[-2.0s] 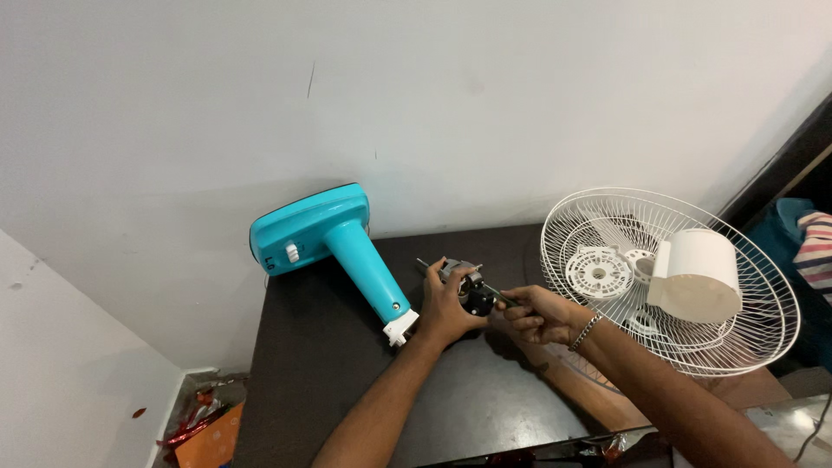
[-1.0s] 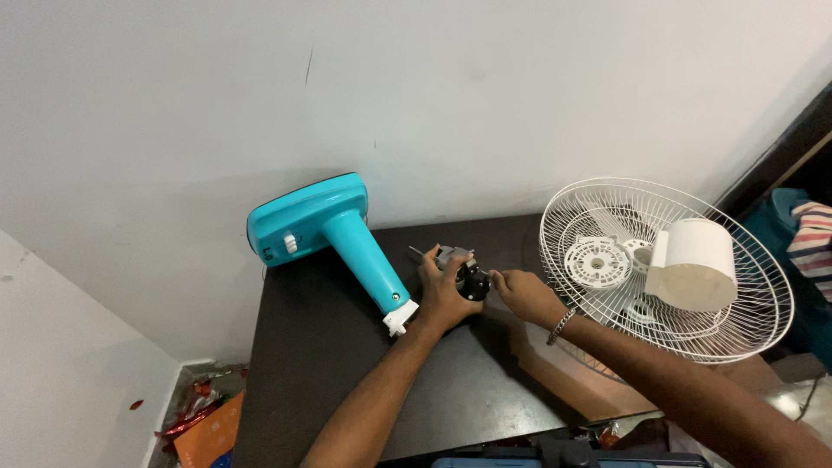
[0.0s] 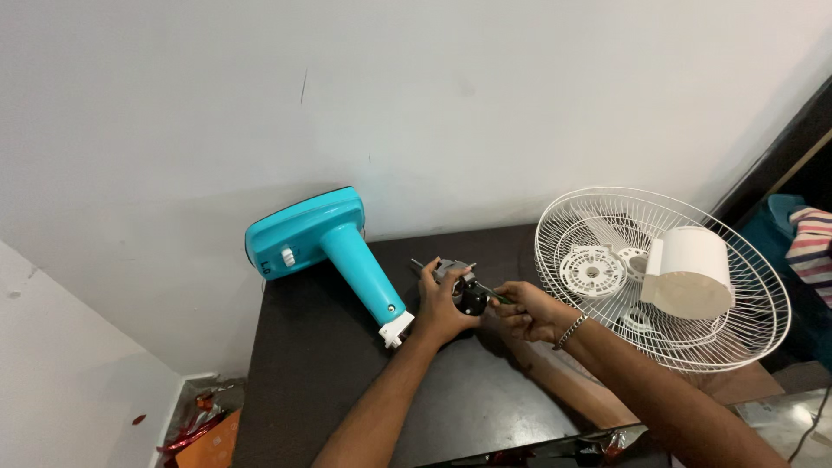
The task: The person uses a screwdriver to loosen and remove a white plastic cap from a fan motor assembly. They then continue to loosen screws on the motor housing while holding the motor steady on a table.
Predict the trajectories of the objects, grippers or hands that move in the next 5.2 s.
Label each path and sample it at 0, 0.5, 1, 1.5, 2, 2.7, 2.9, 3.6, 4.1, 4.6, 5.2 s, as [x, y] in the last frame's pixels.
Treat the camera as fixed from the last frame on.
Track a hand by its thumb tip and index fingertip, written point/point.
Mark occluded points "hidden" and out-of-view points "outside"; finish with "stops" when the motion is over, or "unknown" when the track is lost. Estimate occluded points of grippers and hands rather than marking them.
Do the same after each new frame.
green-handled screwdriver: [499, 298] [488, 290] [487, 287] [489, 287] [525, 291] [503, 279] [503, 280] [500, 297] [486, 292] stops
left hand: [482, 322]/[466, 269] [481, 313]/[465, 266] [482, 313]/[464, 266] [482, 315]/[465, 265] [485, 313]/[464, 265] [484, 320]/[463, 264] [481, 321]/[461, 265] [476, 311]/[447, 259] stops
right hand: [498, 289]/[501, 302] [488, 284]/[497, 309] [489, 287]/[491, 300] [487, 293]/[511, 298] [516, 262]/[517, 290] [510, 253]/[501, 273] [509, 268]/[501, 273] [501, 287]/[484, 302] [492, 294]/[482, 308] [494, 291]/[488, 309] [486, 300]/[502, 310]

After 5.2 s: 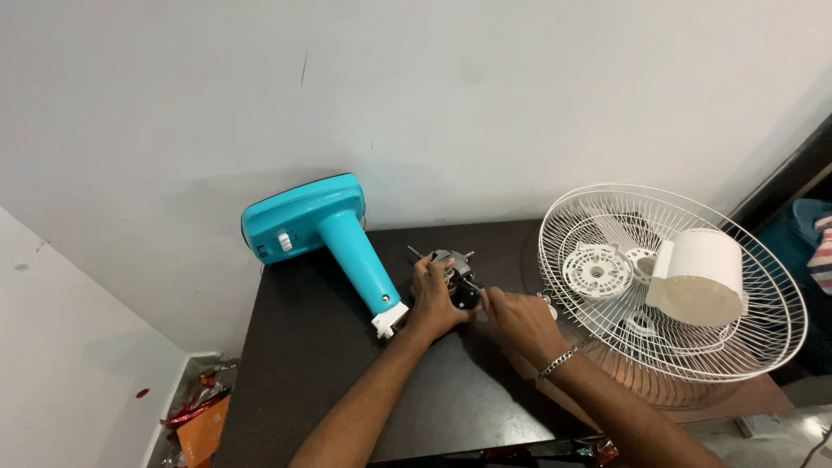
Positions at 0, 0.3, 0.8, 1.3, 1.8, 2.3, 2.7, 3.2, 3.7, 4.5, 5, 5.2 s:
green-handled screwdriver: [480, 291] [480, 290] [480, 295] [500, 305] [492, 303] [490, 306] [490, 308] [485, 296] [483, 303] [491, 313] stops
left hand: [477, 311]/[447, 258] [480, 311]/[448, 258] [487, 322]/[460, 264] [482, 322]/[465, 263] [480, 315]/[461, 260] [481, 314]/[462, 259] [481, 312]/[460, 259] [477, 307]/[461, 257] [472, 304]/[475, 294] [479, 311]/[468, 268] stops
right hand: [483, 297]/[499, 308] [486, 297]/[495, 300] [488, 315]/[486, 293] [507, 314]/[498, 300] [501, 311]/[492, 311] [495, 315]/[492, 306] [491, 320]/[492, 302] [493, 312]/[488, 298] [495, 325]/[486, 317] [490, 325]/[488, 297] stops

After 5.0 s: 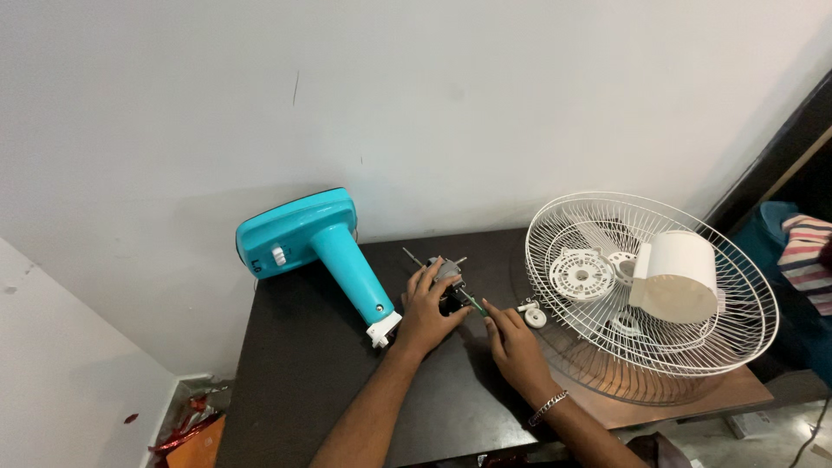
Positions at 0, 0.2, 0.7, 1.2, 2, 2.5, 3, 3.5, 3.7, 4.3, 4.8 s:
left hand: [469, 315]/[457, 281] [467, 313]/[458, 279] [468, 313]/[458, 280] [467, 312]/[457, 280] [466, 313]/[469, 299] [474, 319]/[476, 300] [470, 314]/[476, 302] [465, 328]/[463, 272] [469, 324]/[460, 281] stops
right hand: [487, 322]/[483, 299] [484, 325]/[481, 306] [484, 325]/[481, 305] [485, 322]/[481, 305] [484, 329]/[479, 312] [485, 316]/[493, 306] [477, 321]/[486, 306] stops

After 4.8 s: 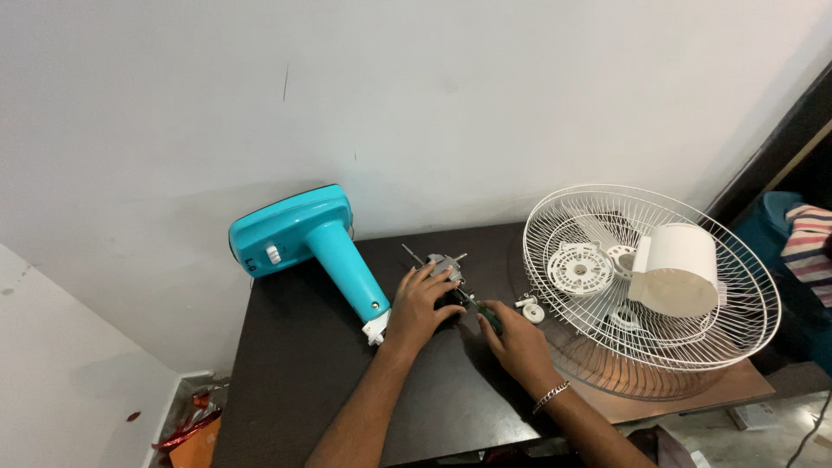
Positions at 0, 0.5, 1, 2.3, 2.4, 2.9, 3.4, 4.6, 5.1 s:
left hand: [463, 311]/[455, 283] [464, 310]/[456, 283] [464, 311]/[455, 283] [468, 307]/[468, 299] [468, 309]/[468, 299] [467, 307]/[470, 298] [466, 306]/[467, 284] [463, 306]/[448, 267] [463, 306]/[448, 265]

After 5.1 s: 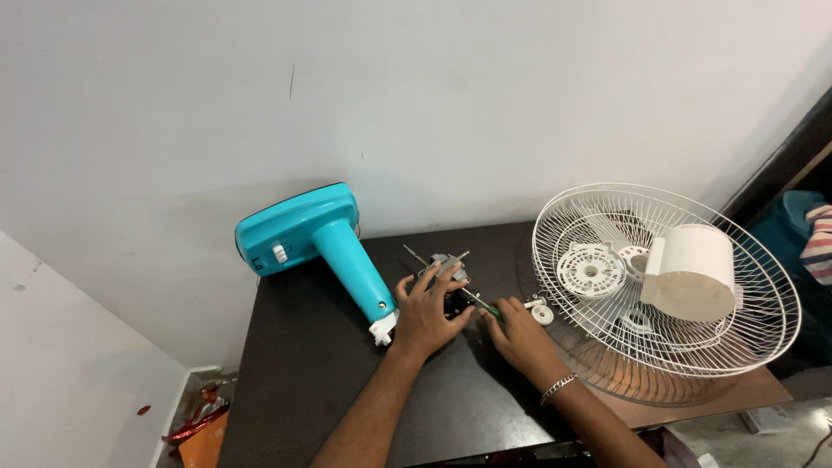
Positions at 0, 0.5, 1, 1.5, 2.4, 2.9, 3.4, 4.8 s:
green-handled screwdriver: [487, 307] [487, 301] [477, 309] [477, 307] [475, 303] [500, 298] [479, 273] [504, 300]
left hand: [470, 309]/[455, 267] [474, 314]/[453, 267] [470, 311]/[453, 263] [467, 312]/[455, 267] [452, 304]/[453, 267] [445, 305]/[449, 264] [454, 314]/[454, 267] [462, 319]/[473, 289]
right hand: [487, 316]/[497, 316] [490, 312]/[491, 304] [484, 311]/[473, 315] [484, 310]/[474, 314] [480, 319]/[478, 300] [490, 307]/[505, 317] [457, 293]/[473, 296] [490, 317]/[512, 321]

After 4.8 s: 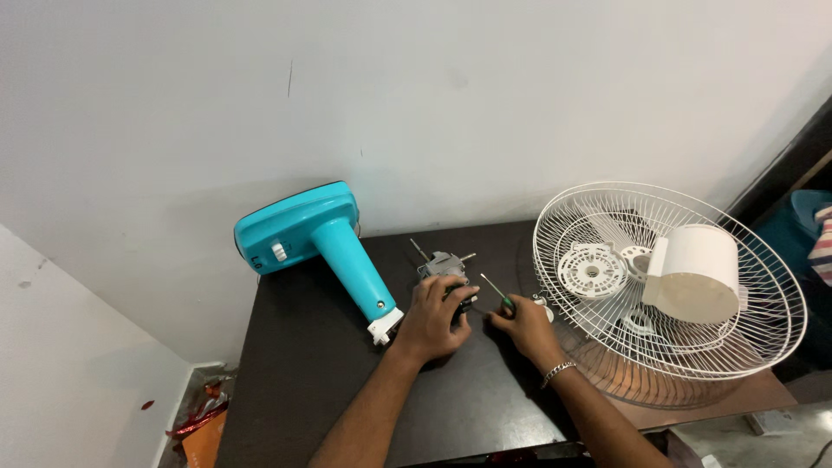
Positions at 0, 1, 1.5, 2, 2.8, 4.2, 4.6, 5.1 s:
green-handled screwdriver: [504, 299] [558, 324] [559, 320] [515, 305] [510, 301] [583, 303] [576, 309] [548, 316]
left hand: [461, 318]/[473, 288] [495, 312]/[504, 301] [511, 294]/[520, 272] [463, 307]/[432, 256] [461, 319]/[446, 261] [505, 315]/[515, 297] [521, 315]/[525, 291] [508, 318]/[504, 299]
right hand: [490, 317]/[512, 321] [537, 326]/[542, 339] [544, 328]/[546, 336] [492, 320]/[506, 320] [493, 318]/[520, 305] [556, 320]/[574, 323] [551, 324]/[573, 333] [529, 325]/[541, 334]

